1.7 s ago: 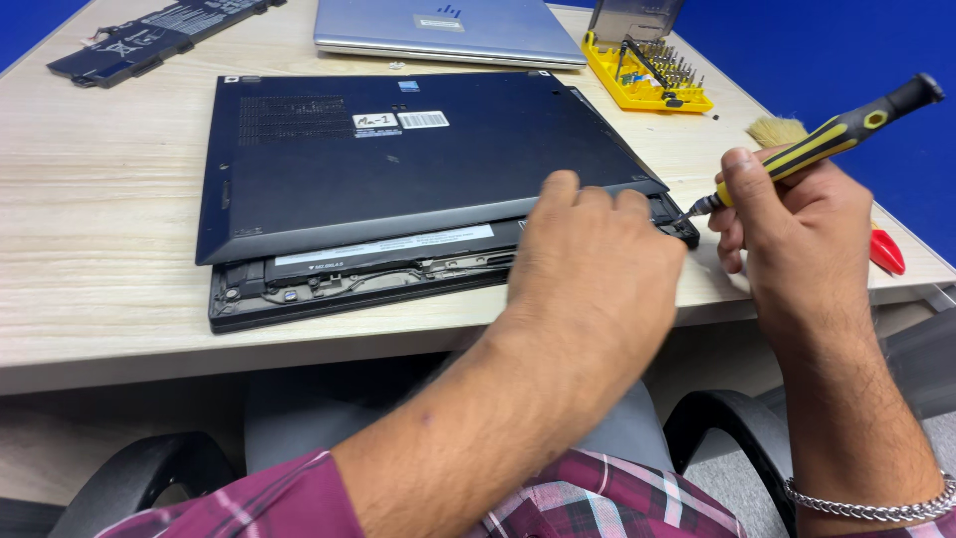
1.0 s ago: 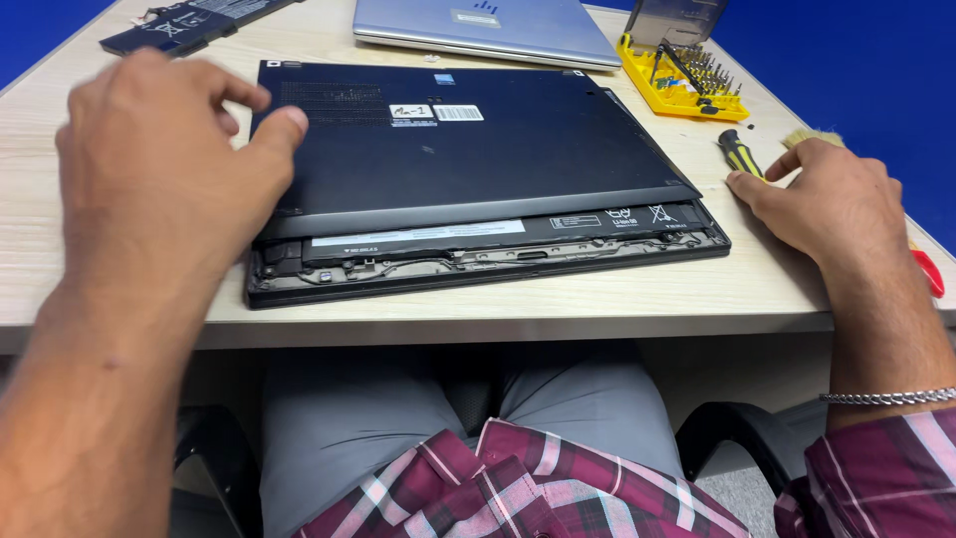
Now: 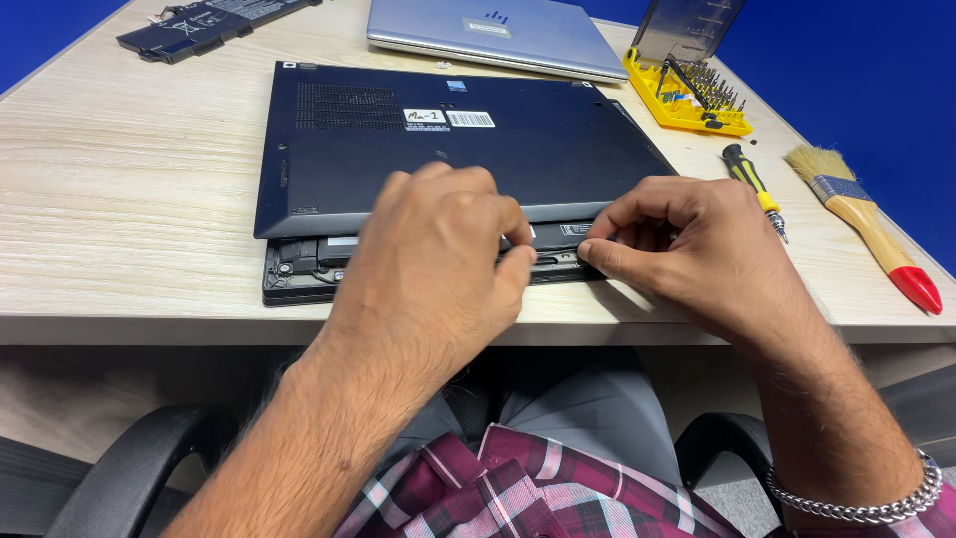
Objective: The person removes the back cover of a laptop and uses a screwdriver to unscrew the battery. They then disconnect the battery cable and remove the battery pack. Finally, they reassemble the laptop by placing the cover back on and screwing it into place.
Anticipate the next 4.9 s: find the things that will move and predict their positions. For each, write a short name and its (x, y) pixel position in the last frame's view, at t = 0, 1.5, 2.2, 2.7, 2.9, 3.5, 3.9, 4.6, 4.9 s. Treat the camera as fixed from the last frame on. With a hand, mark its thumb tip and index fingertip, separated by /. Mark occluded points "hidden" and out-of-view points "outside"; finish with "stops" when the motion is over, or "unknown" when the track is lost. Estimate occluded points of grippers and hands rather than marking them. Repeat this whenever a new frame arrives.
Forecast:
left hand: (520, 249)/(510, 252) (449, 288)/(454, 274) (490, 296)/(498, 263) (488, 292)/(494, 265) (497, 292)/(497, 259) (501, 298)/(509, 268) (509, 299)/(528, 254) (547, 289)/(547, 262) (557, 292)/(560, 265)
right hand: (595, 252)/(601, 240) (557, 278)/(533, 257) (564, 268)/(542, 258) (566, 264)/(542, 260) (563, 268)/(542, 260) (634, 248)/(614, 239) (611, 258)/(611, 246) (620, 261)/(608, 247) (663, 258)/(649, 246)

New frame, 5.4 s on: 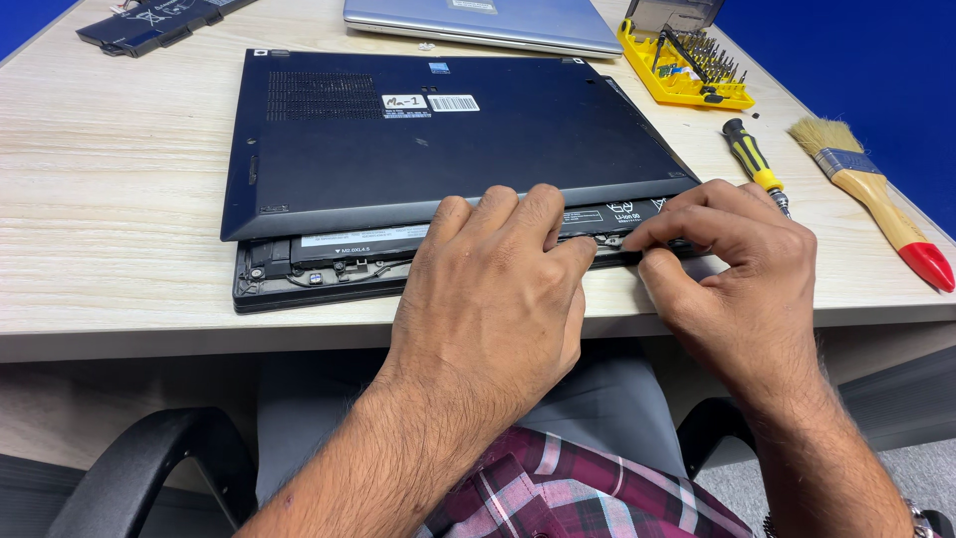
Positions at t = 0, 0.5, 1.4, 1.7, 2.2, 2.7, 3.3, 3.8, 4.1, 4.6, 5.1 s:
left hand: (567, 270)/(565, 264) (540, 267)/(518, 271) (543, 267)/(545, 255) (541, 273)/(537, 267) (540, 269)/(539, 263) (546, 262)/(543, 251) (547, 275)/(543, 265) (553, 275)/(561, 257) (419, 241)/(405, 236) (490, 240)/(477, 248) (491, 245)/(483, 248)
right hand: (661, 253)/(638, 240) (606, 264)/(585, 247) (605, 267)/(582, 245) (603, 267)/(583, 245) (600, 267)/(574, 245) (604, 260)/(582, 240) (636, 263)/(612, 245) (661, 244)/(633, 233) (649, 226)/(625, 212) (578, 272)/(556, 250) (559, 275)/(536, 247)

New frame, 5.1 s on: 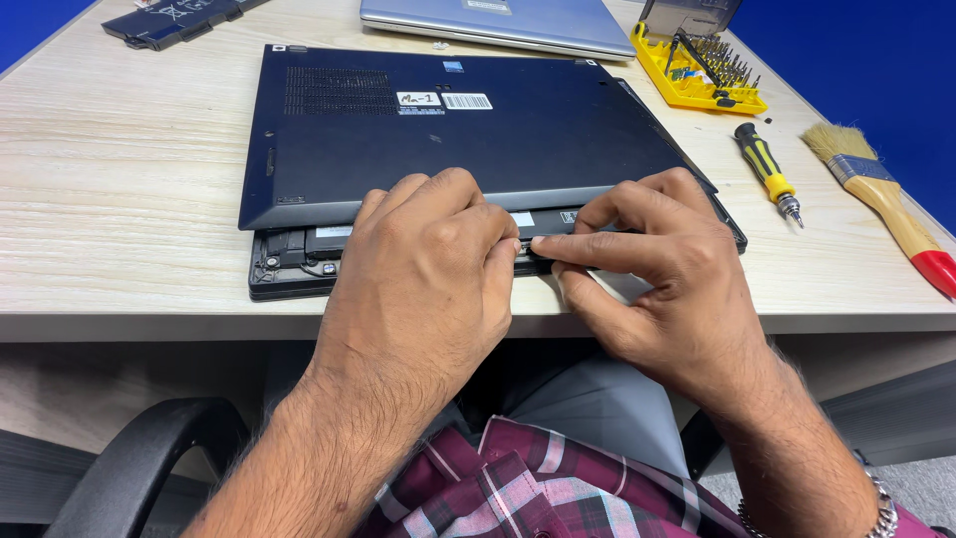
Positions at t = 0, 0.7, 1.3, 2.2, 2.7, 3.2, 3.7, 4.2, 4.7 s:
left hand: (504, 242)/(495, 245) (511, 266)/(500, 266) (509, 267)/(501, 263) (502, 255)/(496, 265) (506, 265)/(494, 255) (502, 266)/(495, 270) stops
right hand: (570, 273)/(548, 246) (537, 265)/(540, 254) (540, 267)/(542, 254) (538, 266)/(534, 254) (540, 267)/(536, 253) (540, 266)/(536, 247) (541, 266)/(537, 252) (541, 264)/(539, 255) (540, 258)/(540, 251)

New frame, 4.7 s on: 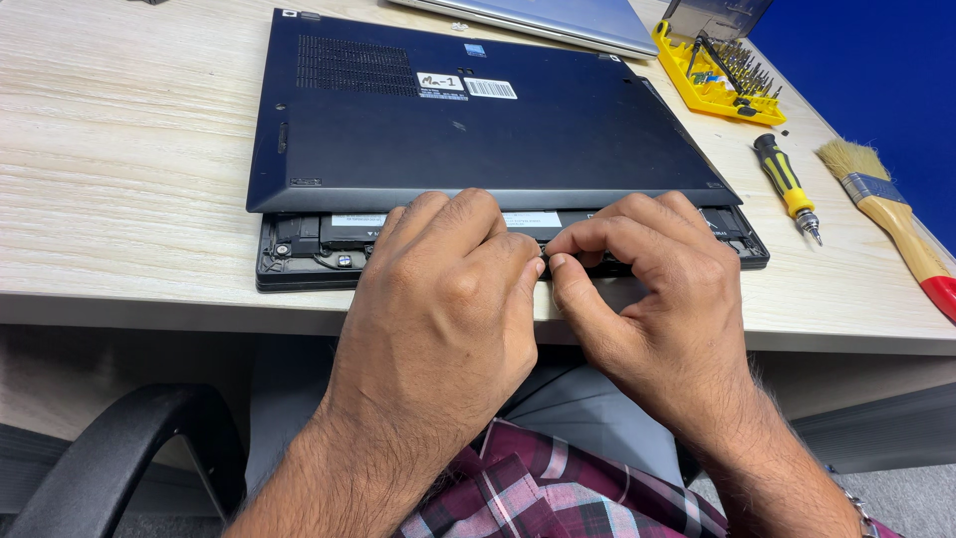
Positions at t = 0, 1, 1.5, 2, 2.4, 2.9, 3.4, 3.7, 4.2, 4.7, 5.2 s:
left hand: (528, 265)/(520, 275) (529, 265)/(522, 273) (532, 267)/(525, 270) (579, 281)/(562, 268) (593, 281)/(564, 276) (590, 275)/(563, 266) (591, 273)/(565, 264) (590, 270)/(576, 256) (572, 278)/(590, 258) (409, 176)/(410, 170) (292, 136)/(229, 93)
right hand: (567, 261)/(567, 254) (569, 264)/(565, 255) (565, 260)/(562, 248) (633, 262)/(624, 250) (625, 263)/(616, 252) (624, 256)/(617, 250) (621, 255)/(617, 247) (660, 266)/(649, 255) (660, 268)/(646, 256) (694, 232)/(689, 220) (709, 174)/(722, 152)

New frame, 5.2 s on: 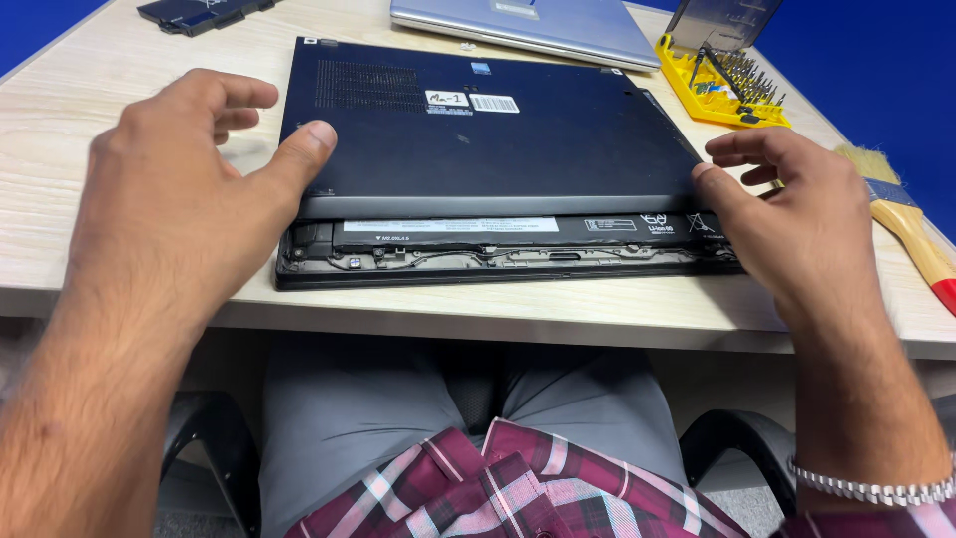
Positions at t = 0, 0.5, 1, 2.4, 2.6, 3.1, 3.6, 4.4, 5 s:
black laptop back cover: (485, 129) (497, 132) (506, 104) (510, 107) (506, 112) (503, 137) stops
left hand: (317, 144)/(264, 107) (337, 163)/(288, 118) (318, 170)/(287, 94) (343, 193)/(343, 144) (338, 192)/(349, 157) (332, 271)/(353, 176) (338, 283)/(340, 181) (293, 261)/(313, 194) (313, 153)/(295, 152)
right hand: (709, 176)/(722, 155) (698, 168)/(701, 173) (722, 187)/(719, 179) (705, 193)/(705, 186) (704, 194)/(702, 192) (699, 193)/(699, 191) (701, 198)/(699, 195) (336, 304)/(359, 215) (654, 149)/(713, 140)

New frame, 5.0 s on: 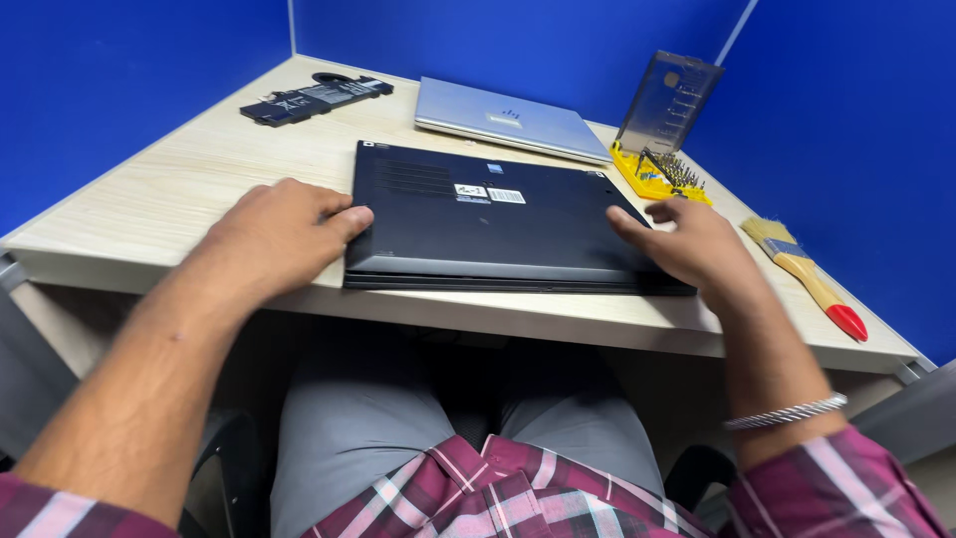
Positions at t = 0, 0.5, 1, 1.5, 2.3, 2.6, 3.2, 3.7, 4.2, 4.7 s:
black laptop back cover: (500, 211) (498, 210) (489, 213) (490, 220) (492, 234) (501, 240) (507, 247) (523, 239) (523, 241) (533, 235)
black laptop body: (511, 284) (503, 283) (494, 283) (490, 285) (510, 248) (512, 256) (523, 268) (539, 260) (539, 262) (555, 260)
left hand: (367, 213)/(348, 215) (383, 215)/(362, 220) (411, 145)/(382, 137) (405, 147)/(389, 151) (370, 183)/(351, 182) (404, 190)/(353, 208) (400, 211)/(348, 227) (444, 256)/(375, 244) (472, 271)/(378, 273) (459, 250)/(379, 230)
right hand: (609, 216)/(654, 213) (613, 233)/(656, 250) (587, 261)/(616, 204) (574, 276)/(588, 223) (595, 275)/(604, 236) (579, 338)/(597, 323) (544, 403)/(597, 332) (623, 361)/(644, 310) (723, 337)/(672, 330) (699, 326)/(660, 324)

